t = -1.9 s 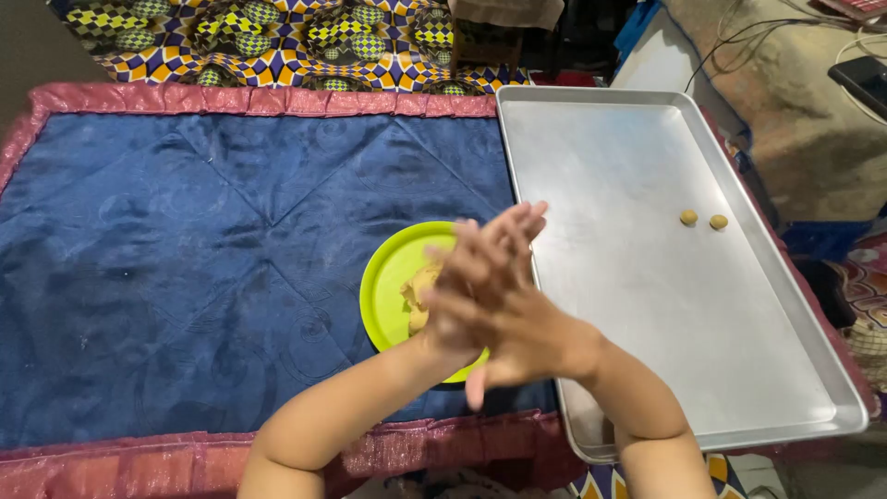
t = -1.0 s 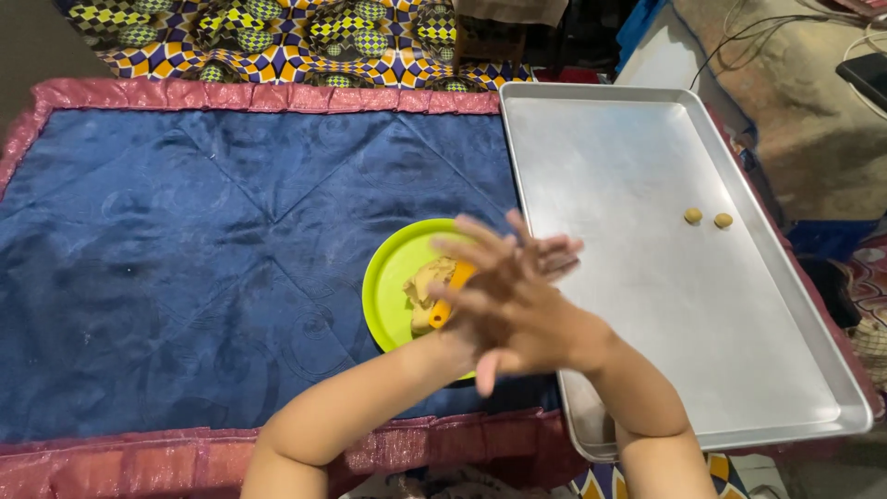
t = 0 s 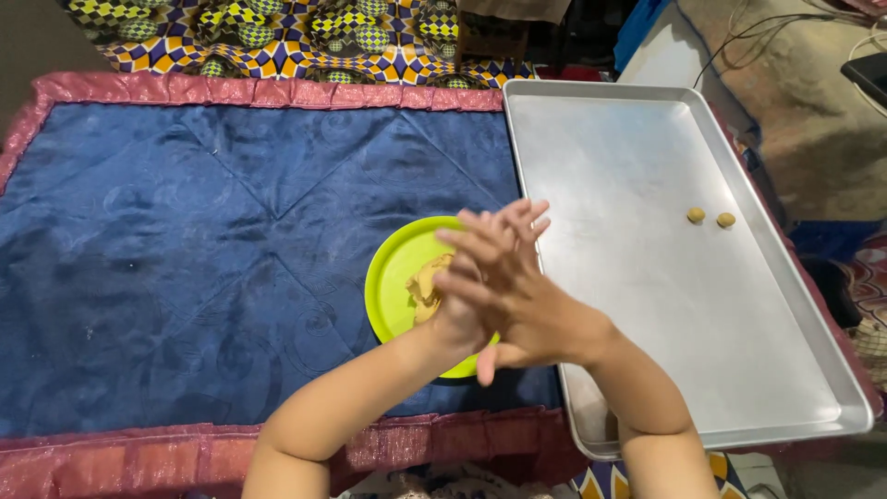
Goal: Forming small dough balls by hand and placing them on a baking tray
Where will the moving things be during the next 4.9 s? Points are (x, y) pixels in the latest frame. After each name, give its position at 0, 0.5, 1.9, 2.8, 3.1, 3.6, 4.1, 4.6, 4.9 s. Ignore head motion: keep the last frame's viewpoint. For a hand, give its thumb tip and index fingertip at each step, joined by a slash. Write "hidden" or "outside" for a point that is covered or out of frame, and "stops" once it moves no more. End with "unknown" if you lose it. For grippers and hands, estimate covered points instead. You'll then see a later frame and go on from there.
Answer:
small dough ball: hidden (461, 244) (508, 247) (528, 257) (515, 256) (515, 253) (514, 251) (525, 253) (515, 253)
left hand: (463, 240)/(528, 200) (455, 189)/(488, 180) (527, 262)/(532, 193) (527, 256)/(546, 205) (530, 272)/(542, 211) (533, 271)/(537, 213) (530, 260)/(537, 215) (531, 255)/(537, 211) (535, 265)/(538, 203)
right hand: (477, 351)/(447, 240) (465, 276)/(461, 222) (495, 253)/(509, 226) (507, 253)/(528, 235) (508, 257)/(519, 244) (504, 255)/(508, 239) (500, 258)/(517, 231) stops

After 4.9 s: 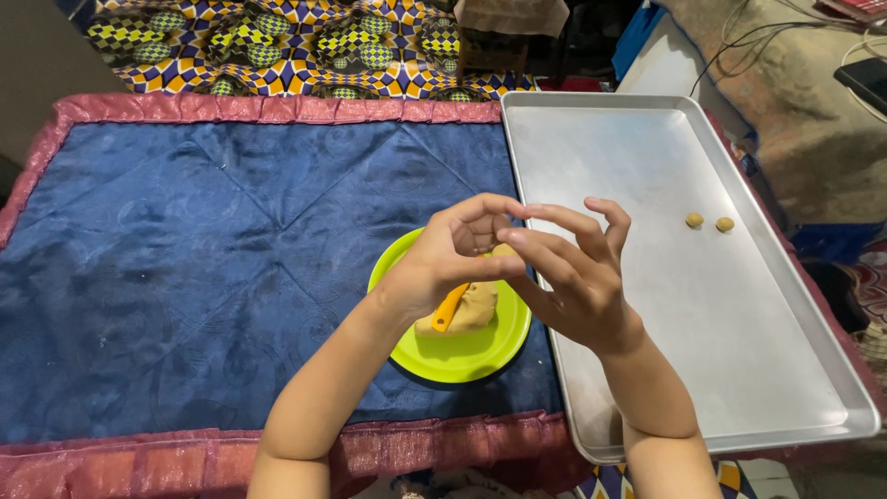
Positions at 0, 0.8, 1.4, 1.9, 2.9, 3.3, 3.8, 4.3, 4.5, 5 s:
small dough ball: (504, 255) (519, 262) (520, 258) (516, 261) (520, 262) stops
left hand: (524, 266)/(526, 207) (514, 255)/(525, 215) (515, 256)/(521, 222) (514, 259)/(528, 217) (518, 255)/(528, 213) (514, 254)/(532, 218) (517, 260)/(536, 222) (511, 259)/(535, 212) (519, 269)/(531, 223) (520, 261)/(530, 221)

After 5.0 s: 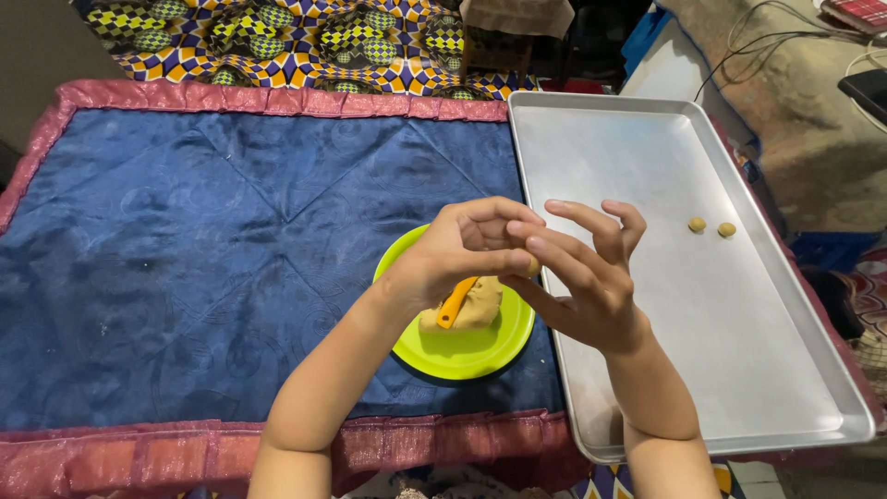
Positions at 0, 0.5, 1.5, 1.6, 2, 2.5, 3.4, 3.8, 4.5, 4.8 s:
small dough ball: (531, 266) (535, 246) (542, 210) (560, 189) (674, 149) (657, 196) (658, 209) stops
small dough ball: (697, 225) (697, 225) (697, 225) (697, 225) (697, 225) (697, 225) (697, 225) (688, 204) (682, 213) (682, 213)
small dough ball: (726, 229) (726, 229) (726, 229) (726, 229) (726, 229) (726, 229) (726, 229) (723, 219) (720, 207) (717, 206)
left hand: (530, 259)/(540, 220) (529, 253)/(540, 216) (506, 194)/(537, 184) (503, 191)/(532, 183) (534, 229)/(555, 210) (532, 253)/(558, 236) (540, 254)/(561, 242) (541, 257)/(562, 244) stops
right hand: (495, 265)/(521, 234) (495, 269)/(521, 239) (522, 217)/(539, 191) (544, 199)/(560, 172) (669, 160)/(675, 135) (658, 201)/(655, 195) (709, 194)/(706, 183) (682, 208)/(680, 204) (712, 216)/(722, 211) (709, 213)/(717, 212)

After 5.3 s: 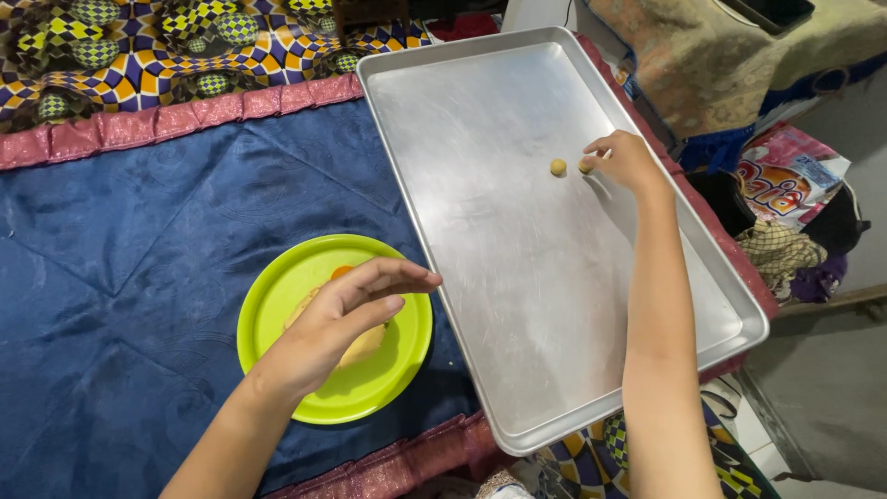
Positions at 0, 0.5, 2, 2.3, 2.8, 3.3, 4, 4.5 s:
small dough ball: (585, 166) (582, 165) (532, 217) stops
orange plastic measuring spoon: hidden hidden (301, 332) (198, 300) (194, 301) (203, 303) (228, 302) (235, 304)
small piece of dough: hidden hidden hidden hidden hidden hidden (319, 281) (345, 280)
left hand: (394, 304)/(426, 279) (391, 307)/(423, 283) (289, 346)/(294, 321) (187, 324)/(212, 327) (182, 322)/(206, 321) (187, 324)/(217, 324) (212, 319)/(236, 322) (220, 321)/(243, 325)
right hand: (585, 163)/(584, 151) (578, 166)/(579, 153) (305, 285)/(305, 288) (283, 310)/(254, 294) (297, 328)/(288, 335) (304, 331)/(285, 310) (341, 288)/(297, 277) (350, 273)/(322, 278)

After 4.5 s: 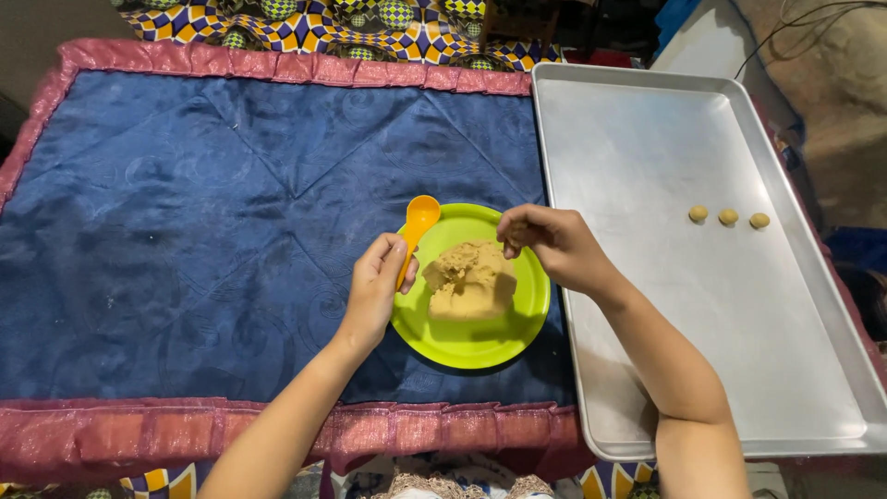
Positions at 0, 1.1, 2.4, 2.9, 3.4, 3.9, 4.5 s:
orange plastic measuring spoon: (416, 231) (435, 241) (429, 237) (437, 244) stops
left hand: (402, 242)/(416, 251) (417, 254)/(431, 263) (414, 248)/(428, 257) (421, 256)/(435, 264) stops
right hand: (519, 231)/(499, 228) (503, 235)/(495, 213) (464, 253)/(453, 232) (509, 239)/(486, 236) (496, 241)/(480, 221) (500, 254)/(481, 211) (500, 249)/(491, 204)

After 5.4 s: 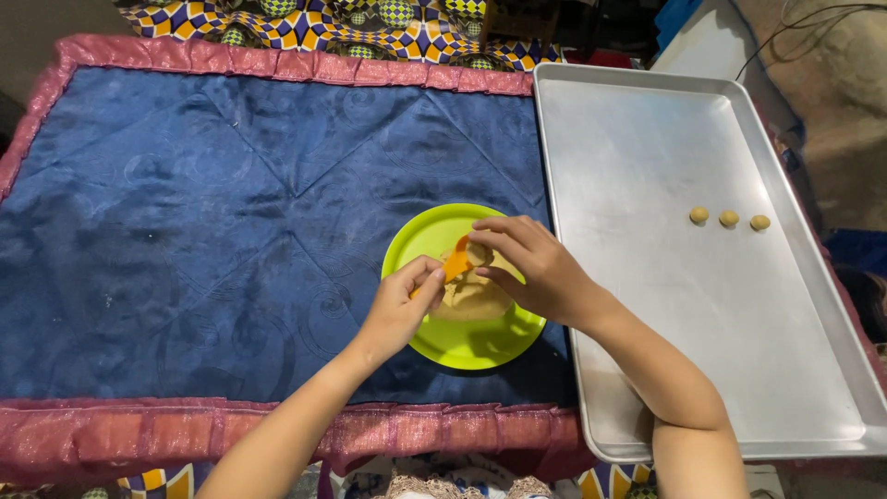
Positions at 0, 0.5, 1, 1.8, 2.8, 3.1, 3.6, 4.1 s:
orange plastic measuring spoon: (453, 266) (465, 283) (465, 282) (465, 281) (466, 285) (462, 281) (463, 280) (457, 258)
small piece of dough: (480, 252) (486, 269) (487, 270) (487, 269) (488, 275) (483, 262) (483, 262) (516, 232)
left hand: (437, 273)/(450, 282) (454, 292)/(463, 291) (452, 292)/(460, 293) (452, 290)/(460, 292) (458, 292)/(462, 295) (453, 288)/(459, 291) (454, 289)/(458, 293) (444, 270)/(453, 271)
right hand: (474, 266)/(466, 232) (487, 289)/(468, 252) (497, 253)/(469, 255) (496, 256)/(465, 253) (488, 258)/(471, 262) (475, 273)/(466, 245) (472, 264)/(465, 246) (505, 241)/(494, 215)

